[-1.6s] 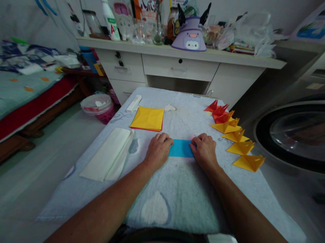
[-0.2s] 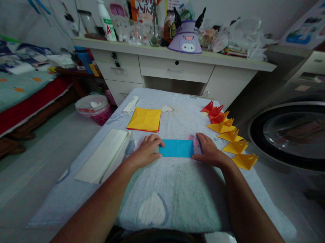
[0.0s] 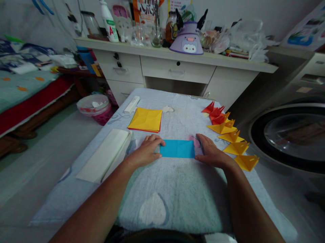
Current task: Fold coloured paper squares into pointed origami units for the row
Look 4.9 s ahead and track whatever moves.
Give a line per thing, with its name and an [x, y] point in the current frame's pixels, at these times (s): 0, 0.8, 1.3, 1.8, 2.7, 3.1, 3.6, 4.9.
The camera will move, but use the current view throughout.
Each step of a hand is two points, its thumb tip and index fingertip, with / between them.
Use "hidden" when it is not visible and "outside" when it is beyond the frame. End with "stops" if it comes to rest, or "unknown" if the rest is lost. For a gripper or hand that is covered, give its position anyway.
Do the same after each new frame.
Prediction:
blue paper square: [177, 149] [178, 149] [180, 142] [178, 140] [178, 145] [178, 145] [180, 150] [181, 152]
left hand: [158, 155]/[165, 147] [162, 157]/[164, 134] [162, 147]/[165, 146] [161, 151]/[166, 151] [165, 155]/[170, 155] [165, 156]/[170, 157] [173, 167]/[177, 165] [174, 163]/[178, 152]
right hand: [197, 156]/[195, 136] [192, 145]/[190, 141] [196, 141]/[195, 142] [197, 143]/[196, 143] [197, 156]/[190, 150] [194, 160]/[191, 150] [193, 163]/[185, 153] [192, 154]/[190, 151]

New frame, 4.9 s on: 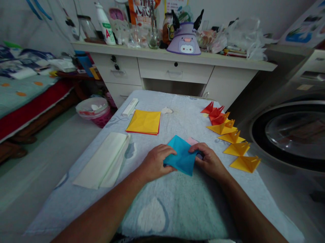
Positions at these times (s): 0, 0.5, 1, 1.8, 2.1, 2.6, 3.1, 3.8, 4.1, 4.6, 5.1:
blue paper square: [180, 155] [181, 154] [180, 148] [180, 148] [179, 148] [179, 147] [180, 147] [178, 147] [177, 147] [174, 148] [177, 148]
left hand: [174, 166]/[177, 155] [172, 164]/[179, 161] [169, 153]/[166, 155] [167, 152]/[161, 154] [166, 151]/[167, 143] [182, 170]/[184, 154] [182, 174]/[185, 156] [175, 160]/[179, 158] [167, 155]/[168, 154] [161, 155]/[164, 147] [155, 155]/[164, 148]
right hand: [192, 156]/[190, 153] [191, 165]/[181, 159] [191, 153]/[191, 153] [191, 151]/[193, 153] [192, 150]/[194, 151] [191, 150]/[194, 151] [195, 148]/[198, 153] [187, 155]/[183, 154] [182, 155]/[183, 153] [170, 153]/[180, 139] [185, 154]/[192, 134]

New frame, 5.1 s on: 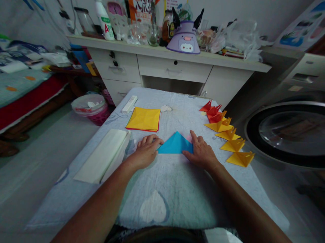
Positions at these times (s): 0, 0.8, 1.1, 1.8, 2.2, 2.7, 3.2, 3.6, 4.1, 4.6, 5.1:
left hand: [155, 151]/[163, 144] [151, 152]/[163, 145] [149, 153]/[163, 144] [163, 155]/[167, 143] [169, 158]/[171, 145] [165, 146]/[169, 142] [163, 143]/[168, 137] [158, 146]/[168, 136] [167, 150]/[170, 152] [167, 156]/[170, 156] [165, 147]/[166, 140]
right hand: [184, 150]/[191, 131] [199, 151]/[199, 131] [203, 151]/[199, 132] [191, 145]/[190, 134] [195, 146]/[190, 145] [199, 146]/[190, 147] [185, 152]/[182, 144] [187, 150]/[181, 150] [191, 154]/[182, 149] [187, 157]/[181, 156] [186, 146]/[186, 141]

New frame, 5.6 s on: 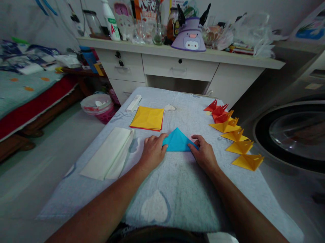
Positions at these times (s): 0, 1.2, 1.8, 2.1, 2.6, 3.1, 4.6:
left hand: [166, 145]/[168, 138] [184, 166]/[186, 149] [185, 168]/[186, 149] [185, 168]/[185, 148] [169, 175]/[172, 153] [156, 174]/[155, 154] [156, 162]/[157, 155]
right hand: [189, 144]/[191, 138] [191, 144]/[189, 141] [191, 145]/[186, 143] [187, 148]/[181, 144] [184, 150]/[181, 145] [181, 148]/[181, 143] [201, 148]/[202, 133]

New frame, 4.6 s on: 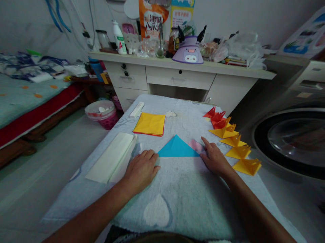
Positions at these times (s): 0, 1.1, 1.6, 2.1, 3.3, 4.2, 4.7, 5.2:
left hand: [158, 166]/[159, 159] [167, 156]/[168, 139] [166, 153]/[171, 146] [170, 154]/[174, 151] [168, 158]/[170, 160] [162, 159]/[166, 161] [161, 158]/[163, 160] [161, 158]/[161, 160]
right hand: [201, 153]/[202, 138] [190, 154]/[190, 141] [191, 155]/[190, 145] [190, 156]/[186, 152] [194, 152]/[193, 150] [190, 170]/[181, 158] [188, 167]/[178, 162] [187, 159]/[183, 158]

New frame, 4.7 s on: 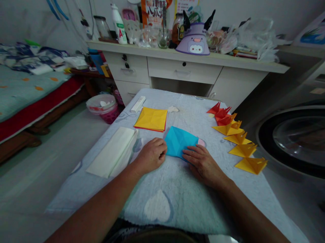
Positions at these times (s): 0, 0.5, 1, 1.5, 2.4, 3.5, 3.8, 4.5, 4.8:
left hand: [162, 154]/[165, 156] [162, 154]/[163, 156] [165, 152]/[163, 154] [165, 152]/[162, 154] [164, 152]/[162, 154] [164, 152]/[162, 154] [164, 152]/[162, 154] [164, 152]/[162, 153] [161, 152]/[159, 152]
right hand: [190, 164]/[180, 158] [189, 156]/[185, 155] [188, 151]/[191, 155] [187, 149]/[192, 153] [187, 148]/[191, 153] [188, 148]/[192, 151] [189, 147]/[190, 143] [174, 166]/[170, 155] [173, 168]/[170, 155]

